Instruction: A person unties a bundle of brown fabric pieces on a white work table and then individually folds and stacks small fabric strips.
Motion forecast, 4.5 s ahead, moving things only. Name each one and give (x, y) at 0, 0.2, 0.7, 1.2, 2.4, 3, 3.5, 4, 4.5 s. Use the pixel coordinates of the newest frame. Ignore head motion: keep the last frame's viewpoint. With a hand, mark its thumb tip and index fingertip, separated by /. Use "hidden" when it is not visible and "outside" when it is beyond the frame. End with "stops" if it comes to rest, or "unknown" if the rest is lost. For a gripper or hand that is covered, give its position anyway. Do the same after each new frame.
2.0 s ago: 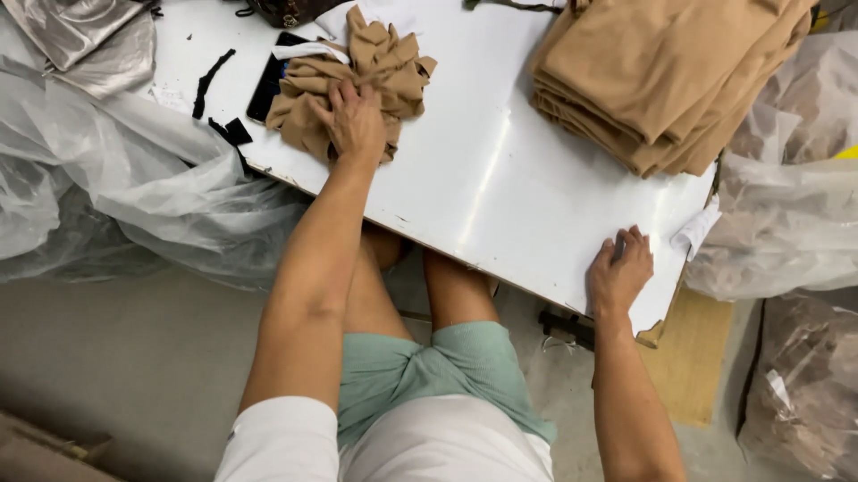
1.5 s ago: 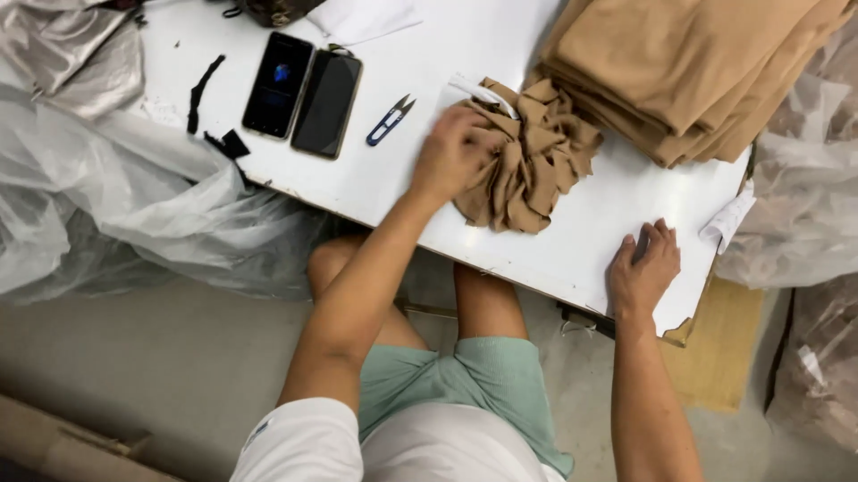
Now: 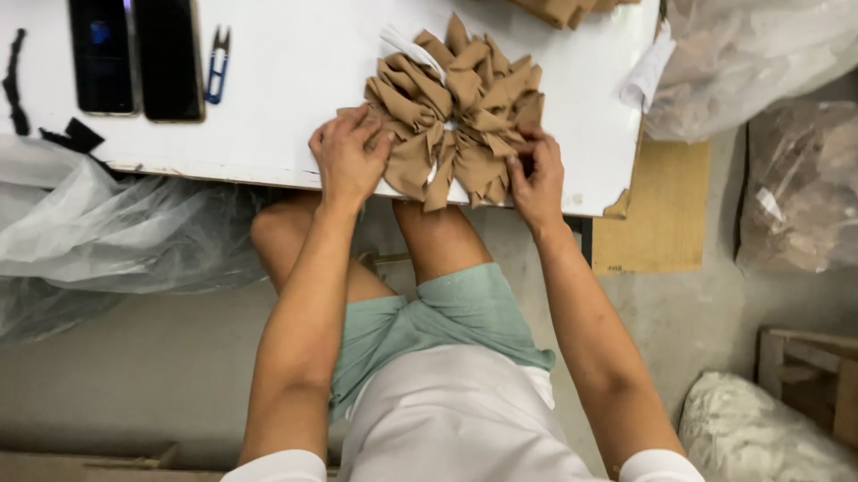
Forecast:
bundle of brown fabric pieces: (453, 114) (453, 114) (455, 119) (462, 113) (470, 131) (469, 139) (473, 137) (474, 133) (481, 133)
navy tie with white tag: (422, 59) (413, 61) (441, 78) (458, 72) (473, 114) (470, 110) (472, 103) (490, 93) (486, 98)
left hand: (394, 134)/(383, 122) (413, 116)/(410, 102) (418, 128)/(403, 104) (420, 47)/(420, 46) (464, 111)/(473, 99) (442, 102)/(443, 96) (419, 96)/(425, 87) (428, 93)/(429, 74) (478, 96)/(471, 90)
right hand: (510, 153)/(514, 146) (500, 129)/(501, 109) (503, 116)/(509, 92) (502, 117)/(508, 94) (488, 114)/(484, 102) (496, 120)/(503, 99) (480, 113)/(489, 93) (524, 89)/(517, 94) (520, 89)/(511, 96)

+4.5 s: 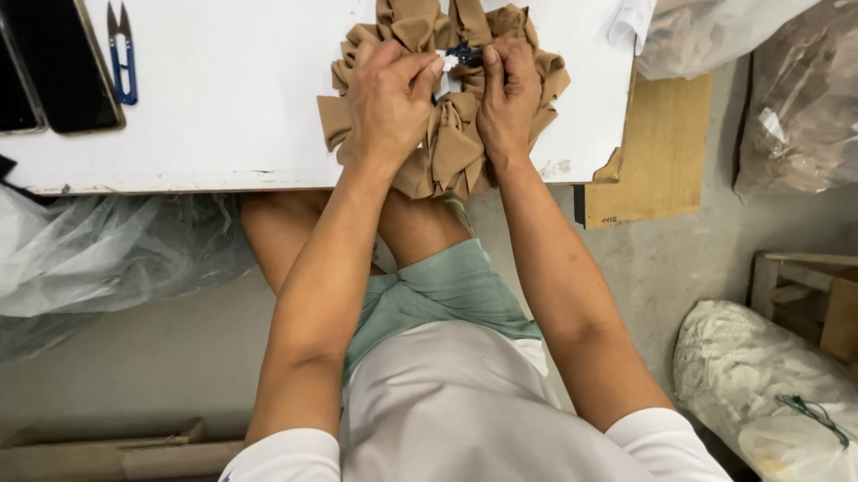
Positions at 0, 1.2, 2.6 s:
bundle of brown fabric pieces: (453, 104) (439, 83) (273, 35)
navy tie with white tag: (456, 58) (438, 32) outside
left hand: (444, 62)/(436, 53) (435, 70)/(416, 23) (277, 56)/outside
right hand: (493, 48)/(483, 56) (642, 25)/(588, 23) (734, 53)/(759, 31)

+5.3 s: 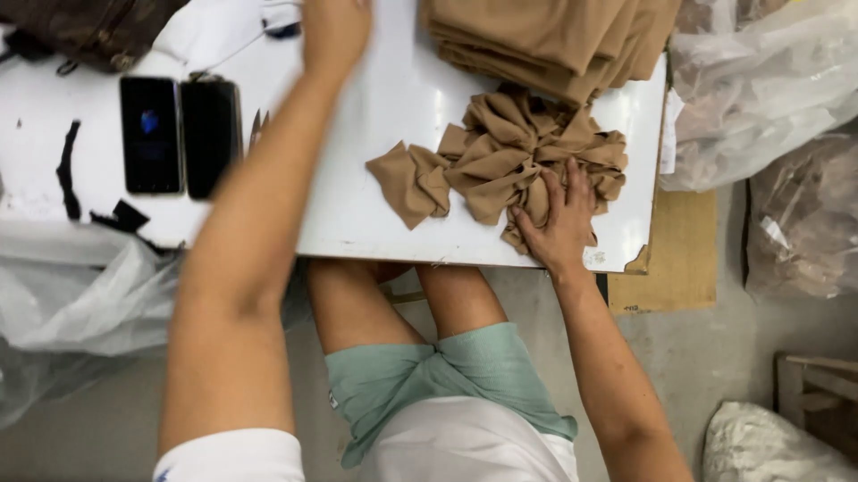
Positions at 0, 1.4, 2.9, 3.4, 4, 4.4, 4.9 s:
bundle of brown fabric pieces: (530, 161) (549, 133) (547, 152) stops
small brown fabric strip: hidden hidden (450, 184) (387, 183) (479, 299) (488, 316) (511, 305)
right hand: (516, 205)/(547, 168) (532, 191)/(575, 148) (575, 208)/(573, 201) (588, 234)/(593, 220) (525, 286)/(515, 280) (522, 310)/(522, 311) (572, 308)/(539, 282)

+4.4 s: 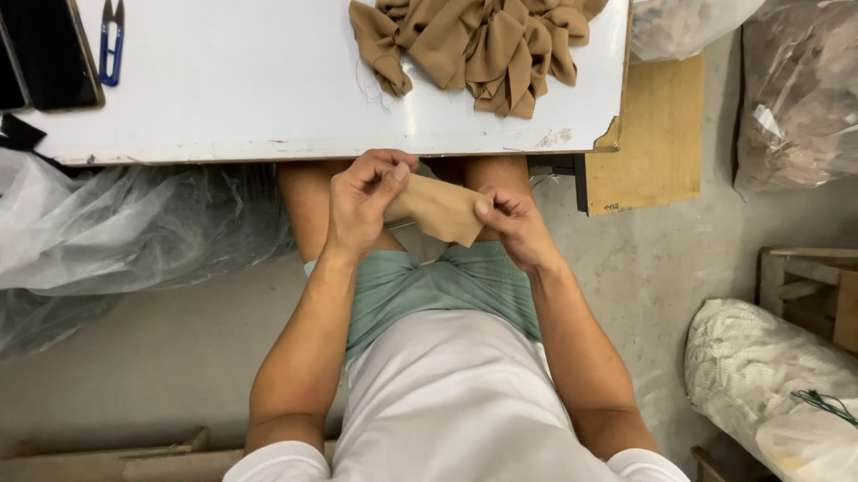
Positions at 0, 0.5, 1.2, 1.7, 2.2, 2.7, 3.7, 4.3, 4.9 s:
small brown fabric strip: (436, 209) (457, 192) (441, 225) (434, 288) (368, 290) (354, 291) (343, 134) outside outside
left hand: (414, 169)/(412, 176) (402, 170)/(413, 163) (434, 244)/(413, 192) (413, 296)/(404, 260) (337, 291)/(361, 284) (300, 292)/(307, 295) (293, 134)/(284, 108) outside outside
right hand: (476, 201)/(476, 204) (523, 189)/(488, 166) (495, 270)/(480, 224) (453, 296)/(457, 284) (377, 276)/(364, 266) (395, 270)/(383, 269) (390, 116)/(401, 128) outside/(387, 16) outside

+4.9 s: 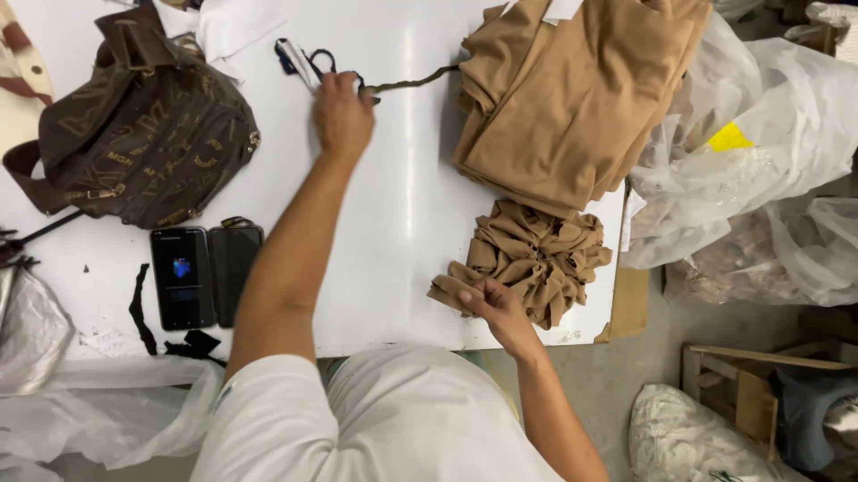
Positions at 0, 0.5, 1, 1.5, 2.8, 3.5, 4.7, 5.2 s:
navy tie with white tag: (306, 64) (351, 62) (351, 62) (351, 62) (351, 62) hidden hidden hidden
small brown fabric strip: (459, 288) (434, 281) (398, 206) (374, 182) (485, 251) (465, 269) (379, 194) (375, 155)
left hand: (342, 78)/(318, 55) (416, 131)/(416, 112) (352, 206)/(352, 199) (340, 156)/(356, 173) (431, 247)/(426, 243) (425, 284)/(409, 261) (349, 202)/(334, 180) (315, 174)/(305, 161)
right hand: (464, 290)/(478, 303) (440, 274)/(453, 284) (415, 207)/(430, 209) (393, 169)/(403, 177) (538, 249)/(523, 250) (519, 253)/(512, 242) (412, 195)/(419, 182) (412, 147)/(419, 144)

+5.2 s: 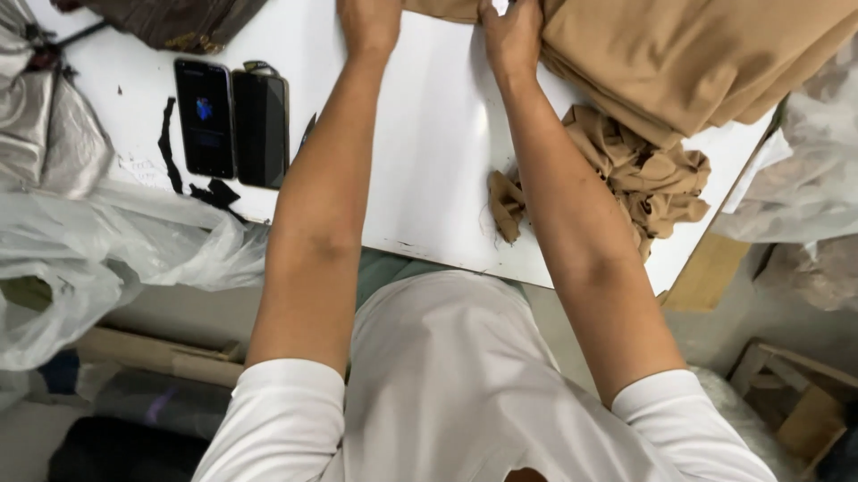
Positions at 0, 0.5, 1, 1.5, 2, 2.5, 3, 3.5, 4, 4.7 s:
small brown fabric strip: (505, 205) (505, 205) (535, 193) (459, 181) (456, 189) (495, 225) (501, 223) (509, 240) (491, 237) (480, 233)
left hand: (366, 24)/(354, 2) (473, 155)/(473, 153) (517, 197)/(507, 199) (417, 188)/(413, 179) (427, 187)/(437, 184) (464, 211)/(461, 197) (465, 209)/(462, 211) (476, 228)/(492, 217) (458, 207)/(462, 198) (440, 219)/(456, 202)
right hand: (488, 4)/(500, 3) (508, 254)/(504, 249) (544, 249)/(548, 240) (490, 210)/(493, 187) (479, 216)/(480, 204) (531, 228)/(529, 235) (553, 249)/(570, 204) (538, 259)/(552, 210) (522, 261)/(537, 219) (507, 258)/(508, 241)

